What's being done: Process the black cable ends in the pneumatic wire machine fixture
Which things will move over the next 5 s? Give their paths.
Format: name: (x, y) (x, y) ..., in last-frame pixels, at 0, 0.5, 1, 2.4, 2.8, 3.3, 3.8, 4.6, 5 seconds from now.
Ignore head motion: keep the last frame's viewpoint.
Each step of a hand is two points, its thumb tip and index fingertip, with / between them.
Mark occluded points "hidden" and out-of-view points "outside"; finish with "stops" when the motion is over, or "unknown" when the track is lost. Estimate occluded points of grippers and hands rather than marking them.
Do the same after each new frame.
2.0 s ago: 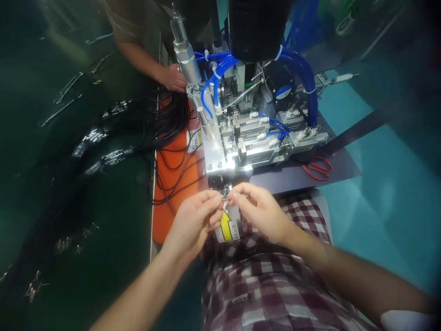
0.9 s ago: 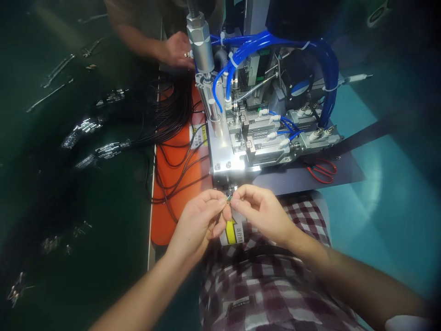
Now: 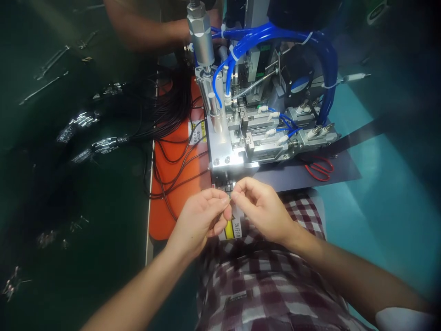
black cable with stripped end: (229, 197) (228, 196) (231, 190) (231, 185) stops
left hand: (233, 199)/(228, 205) (231, 197)/(227, 207) (233, 191)/(229, 199) (217, 200)/(231, 186) (218, 198)/(231, 186) (218, 198)/(233, 187) (217, 199)/(232, 186) (218, 194)/(232, 187) (220, 192)/(231, 187)
right hand: (234, 194)/(236, 200) (233, 197)/(234, 203) (234, 189)/(239, 197) (237, 181)/(241, 188) (239, 182)/(240, 188) (236, 188)/(238, 194) (241, 185)/(242, 190) stops

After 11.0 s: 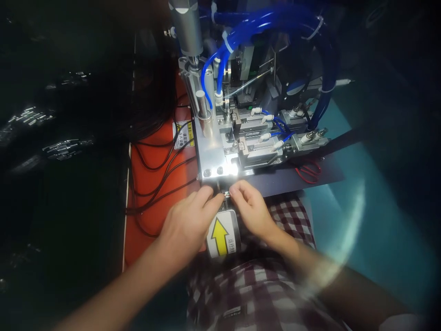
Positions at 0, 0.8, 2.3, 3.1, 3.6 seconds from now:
black cable with stripped end: (224, 195) (225, 196) (223, 197) (197, 209) (191, 207)
left hand: (208, 207)/(220, 197) (211, 204)/(222, 198) (210, 203)/(221, 198) (173, 230)/(180, 216) (156, 222)/(175, 203)

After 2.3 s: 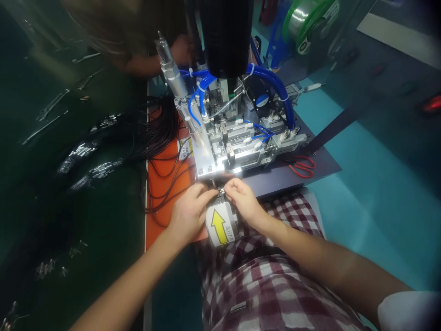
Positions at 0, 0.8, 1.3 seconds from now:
black cable with stripped end: (218, 192) (198, 203) (194, 202)
left hand: (208, 198)/(217, 193) (180, 221)/(186, 211) (168, 216)/(182, 202)

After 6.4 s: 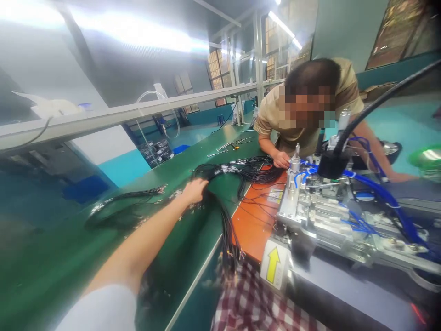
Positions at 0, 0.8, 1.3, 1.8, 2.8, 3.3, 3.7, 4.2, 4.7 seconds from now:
tied bundle of black cables: (205, 193) (211, 221) (200, 203) (192, 198) stops
black cable with stripped end: hidden hidden (261, 285) (271, 253) (227, 225) (232, 223) (231, 226) (230, 224) (227, 222)
black cable with stripped end: hidden hidden hidden hidden (234, 283) (245, 218) (250, 220) (256, 222) (250, 218)
left hand: (210, 192)/(210, 185) (212, 230)/(221, 228) (257, 287)/(260, 290) (265, 255)/(265, 263) (239, 233)/(236, 240) (237, 228)/(239, 239) (238, 229)/(239, 242) (231, 226)/(227, 232) (228, 223)/(227, 231)

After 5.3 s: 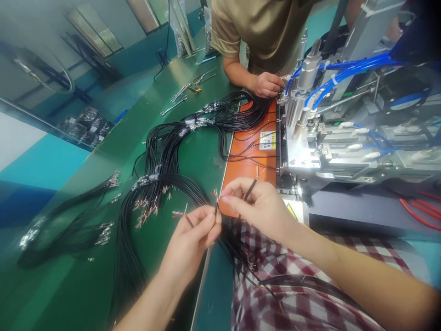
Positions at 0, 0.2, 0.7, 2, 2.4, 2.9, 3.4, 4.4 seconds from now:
tied bundle of black cables: (156, 180) (156, 180) (156, 180) (156, 180) (156, 180) (156, 180) (156, 180) (166, 193)
black cable with stripped end: (216, 210) (215, 207) (198, 216) (193, 222) (194, 223) (191, 223) hidden hidden
black cable with stripped end: (248, 193) (248, 191) (226, 216) (219, 211) (220, 213) (220, 211) hidden hidden
left hand: (218, 211)/(219, 224) (215, 210)/(215, 226) (230, 221)/(223, 225) (227, 218)/(212, 230) (229, 220)/(214, 231) (220, 213)/(214, 226) (187, 240)/(196, 218) (133, 231)/(132, 232)
right hand: (224, 198)/(223, 200) (223, 198)/(227, 198) (207, 243)/(223, 236) (227, 205)/(226, 203) (221, 200)/(226, 204) (223, 197)/(226, 205) (237, 239)/(234, 229) unknown

